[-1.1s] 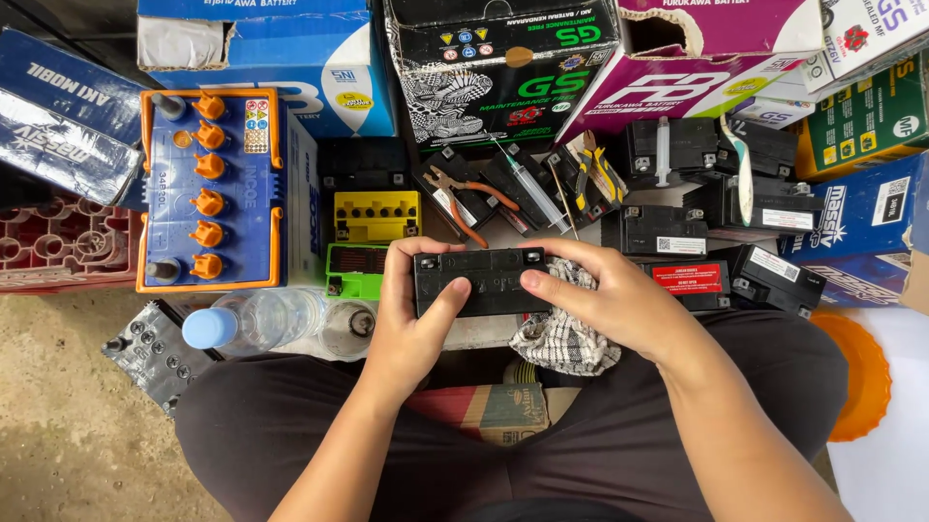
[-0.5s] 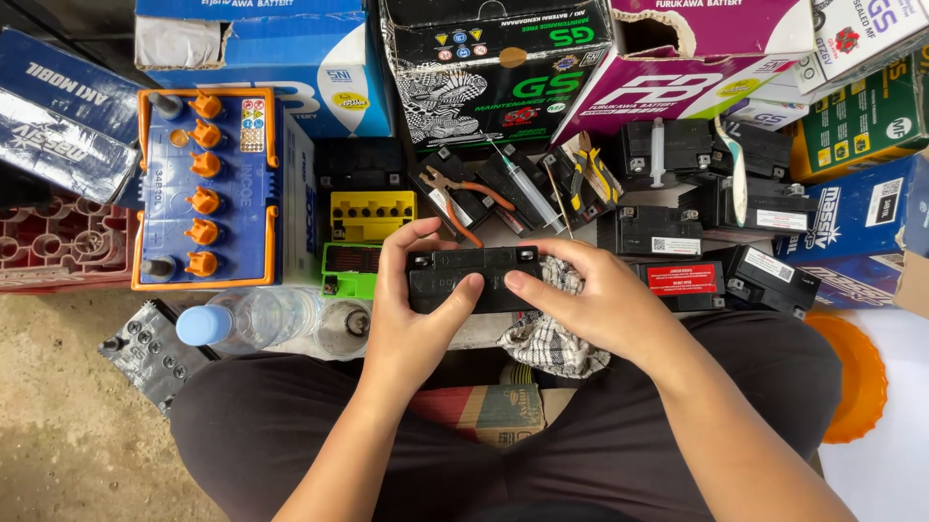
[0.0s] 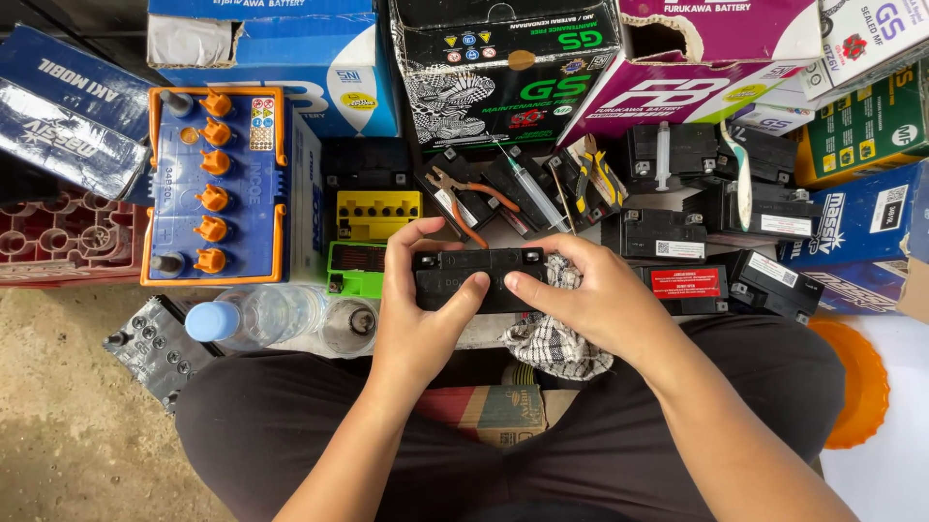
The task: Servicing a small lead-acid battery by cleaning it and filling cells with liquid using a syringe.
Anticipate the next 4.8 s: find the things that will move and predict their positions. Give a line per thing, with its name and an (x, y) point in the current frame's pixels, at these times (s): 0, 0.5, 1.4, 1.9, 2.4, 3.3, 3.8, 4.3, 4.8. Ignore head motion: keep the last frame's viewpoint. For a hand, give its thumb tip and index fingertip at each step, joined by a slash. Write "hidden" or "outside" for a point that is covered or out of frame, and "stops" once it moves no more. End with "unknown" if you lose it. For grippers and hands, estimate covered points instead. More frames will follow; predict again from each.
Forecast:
small black battery with red and white warning label: (479, 280) (481, 277) (472, 281) (482, 282) (483, 280) (489, 278) (485, 280) (458, 274) (446, 273)
black and white checkered cloth: (559, 328) (603, 304) (465, 289) (412, 288) (520, 313) (434, 292) (582, 307) (551, 317) (584, 337)
left hand: (486, 279)/(443, 224) (483, 324)/(448, 231) (462, 327)/(446, 253) (458, 330)/(447, 256) (476, 330)/(455, 254) (451, 321)/(449, 253) (478, 328)/(454, 255) (458, 301)/(418, 238) (427, 264)/(409, 236)
right hand: (506, 287)/(524, 258) (604, 268)/(615, 232) (463, 313)/(440, 248) (395, 304)/(394, 248) (503, 319)/(499, 267) (439, 307)/(432, 260) (569, 274)/(576, 256) (556, 277)/(547, 240) (554, 302)/(557, 253)

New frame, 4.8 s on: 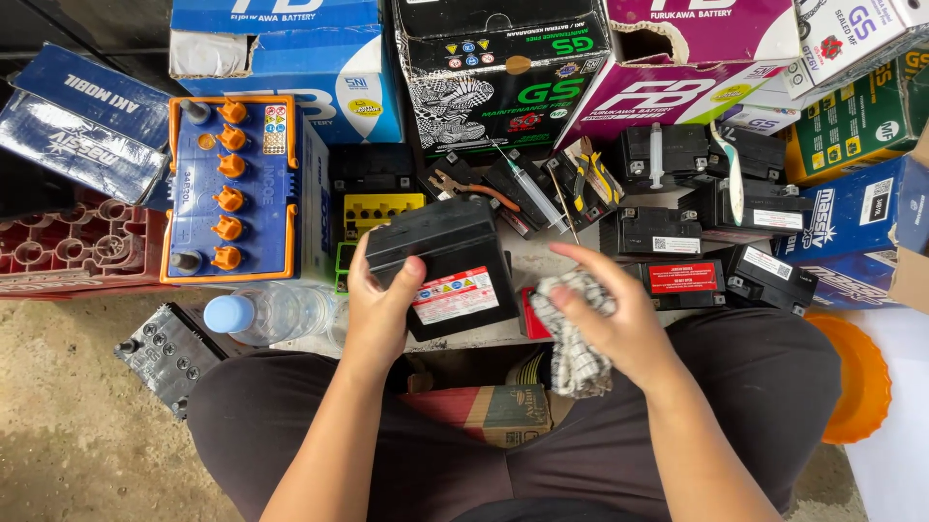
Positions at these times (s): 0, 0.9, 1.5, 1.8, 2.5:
small black battery with red and white warning label: (443, 268) (475, 282) stops
black and white checkered cloth: (575, 331) (552, 350) (543, 351) (544, 348) (575, 319)
left hand: (424, 258)/(408, 234) (470, 243)/(441, 230) (470, 239)/(435, 237) (468, 237)/(432, 230) (451, 242)/(430, 207)
right hand: (546, 296)/(549, 251) (505, 285)/(545, 323) (508, 283)/(518, 288) (506, 279)/(521, 278) (556, 249)/(560, 243)

